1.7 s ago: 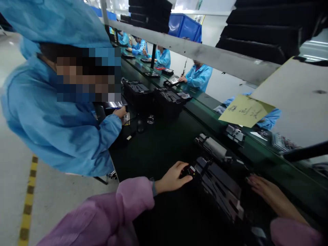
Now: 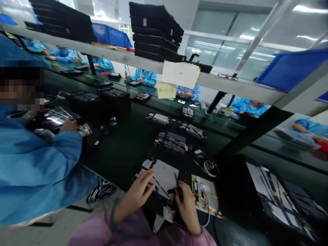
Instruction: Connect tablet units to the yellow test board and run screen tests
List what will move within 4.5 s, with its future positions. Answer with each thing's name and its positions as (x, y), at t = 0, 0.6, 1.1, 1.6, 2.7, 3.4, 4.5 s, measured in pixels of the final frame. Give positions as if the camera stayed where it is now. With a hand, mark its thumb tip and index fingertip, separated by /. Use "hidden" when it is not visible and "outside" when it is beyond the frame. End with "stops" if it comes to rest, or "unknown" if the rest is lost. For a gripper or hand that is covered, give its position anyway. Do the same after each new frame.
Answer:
black tablet unit: (160, 178) (160, 181) (162, 179) (167, 180) (159, 183) (156, 172) (156, 172)
left hand: (151, 185)/(156, 174) (134, 189)/(140, 180) (136, 177)/(140, 172) (151, 155)/(146, 157) (140, 179)/(140, 168) (195, 192)/(196, 192) (188, 189)/(188, 190)
right hand: (178, 191)/(176, 185) (187, 197)/(183, 195) (198, 192)/(192, 193) (204, 194)/(200, 192) (187, 193)/(181, 182) (203, 195)/(200, 192) (201, 197)/(196, 191)

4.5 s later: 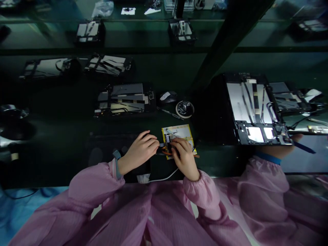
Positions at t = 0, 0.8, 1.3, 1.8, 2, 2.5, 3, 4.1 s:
left hand: (157, 147)/(159, 147) (154, 145)/(158, 145) (163, 146)/(166, 145) (161, 148)/(163, 146) (162, 148)/(163, 147) (161, 148)/(163, 148) (161, 147)/(163, 147) (165, 165)/(164, 160)
right hand: (174, 148)/(168, 144) (170, 150)/(163, 145) (171, 149)/(165, 145) (171, 148)/(166, 144) (172, 148)/(166, 145) (171, 149)/(167, 145) (171, 149)/(165, 145) (182, 157)/(179, 151)

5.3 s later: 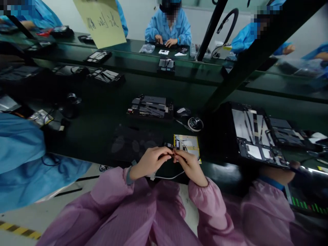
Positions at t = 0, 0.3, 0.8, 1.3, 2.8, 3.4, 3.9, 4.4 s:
left hand: (170, 156)/(172, 156) (171, 153)/(170, 156) (171, 153)/(168, 155) (171, 153)/(168, 155) (158, 152)/(159, 139) (111, 143)/(113, 137) (106, 131)/(115, 132) (106, 133)/(114, 131)
right hand: (176, 155)/(171, 155) (174, 155)/(170, 155) (174, 156)/(170, 158) (174, 157)/(171, 159) (197, 143)/(190, 141) (190, 145)/(186, 140) (193, 145)/(191, 139) (138, 151)/(137, 142)

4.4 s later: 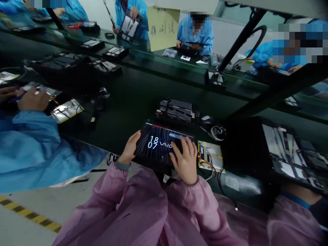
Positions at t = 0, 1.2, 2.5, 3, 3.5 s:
left hand: (140, 132)/(143, 131) (143, 130)/(144, 130) (147, 134)/(145, 130) (140, 129)/(146, 130) (141, 130)/(146, 130)

